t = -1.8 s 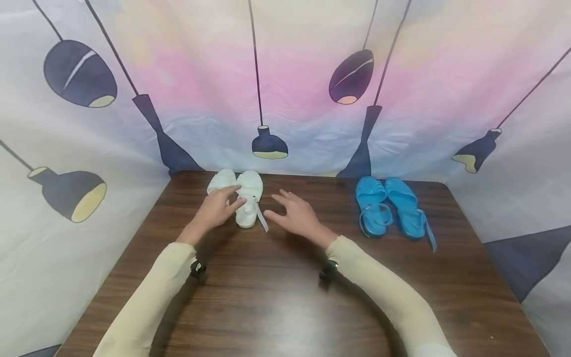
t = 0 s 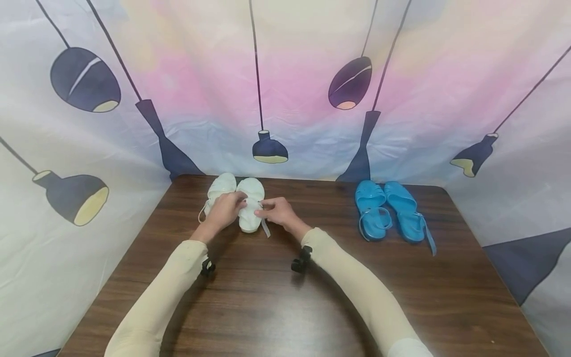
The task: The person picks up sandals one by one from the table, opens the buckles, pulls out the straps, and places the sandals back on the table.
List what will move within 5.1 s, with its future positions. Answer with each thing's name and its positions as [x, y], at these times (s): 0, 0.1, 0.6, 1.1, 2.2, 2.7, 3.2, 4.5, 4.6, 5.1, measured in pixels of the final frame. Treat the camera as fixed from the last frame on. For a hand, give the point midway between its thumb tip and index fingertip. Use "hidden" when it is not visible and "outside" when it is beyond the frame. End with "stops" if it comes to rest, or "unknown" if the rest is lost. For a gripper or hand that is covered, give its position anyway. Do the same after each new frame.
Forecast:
white sandal: [251, 203] [252, 203] [266, 204] [290, 205] [314, 235] [314, 240] stops
left hand: [239, 201] [240, 199] [253, 199] [277, 203] [302, 231] [302, 239] [301, 244] [315, 253] stops
right hand: [249, 208] [250, 207] [266, 207] [290, 212] [317, 236] [316, 246] [314, 252] [320, 260] stops

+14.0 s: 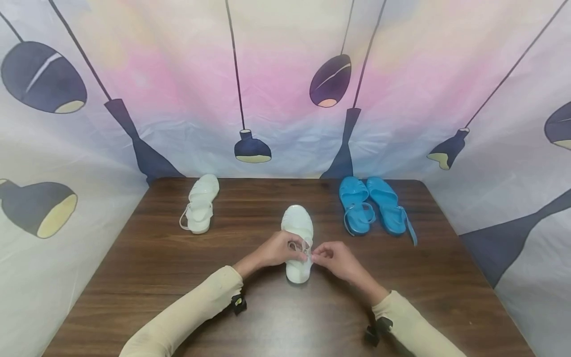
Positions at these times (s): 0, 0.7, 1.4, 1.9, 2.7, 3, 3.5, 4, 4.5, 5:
left hand: [300, 256] [298, 258] [301, 254] [301, 255] [300, 255] [300, 256] [301, 255] [301, 252] [300, 251] [293, 243]
right hand: [304, 258] [303, 255] [305, 253] [306, 250] [307, 249] [314, 245] [324, 252] [328, 266] [320, 258] [302, 248]

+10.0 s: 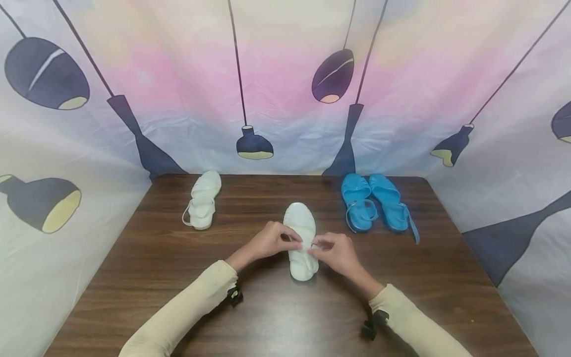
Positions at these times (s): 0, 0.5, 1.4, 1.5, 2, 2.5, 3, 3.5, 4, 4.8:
white sandal: [301, 241] [302, 241] [302, 241] [302, 241] [302, 242] [302, 242] [302, 242] [302, 241] [301, 241] [290, 231]
left hand: [295, 246] [293, 245] [292, 244] [291, 240] [301, 230] [306, 226] [288, 218] [285, 244] [289, 258] [277, 245]
right hand: [303, 249] [303, 249] [304, 249] [303, 249] [305, 247] [311, 244] [313, 244] [305, 247] [301, 251] [291, 237]

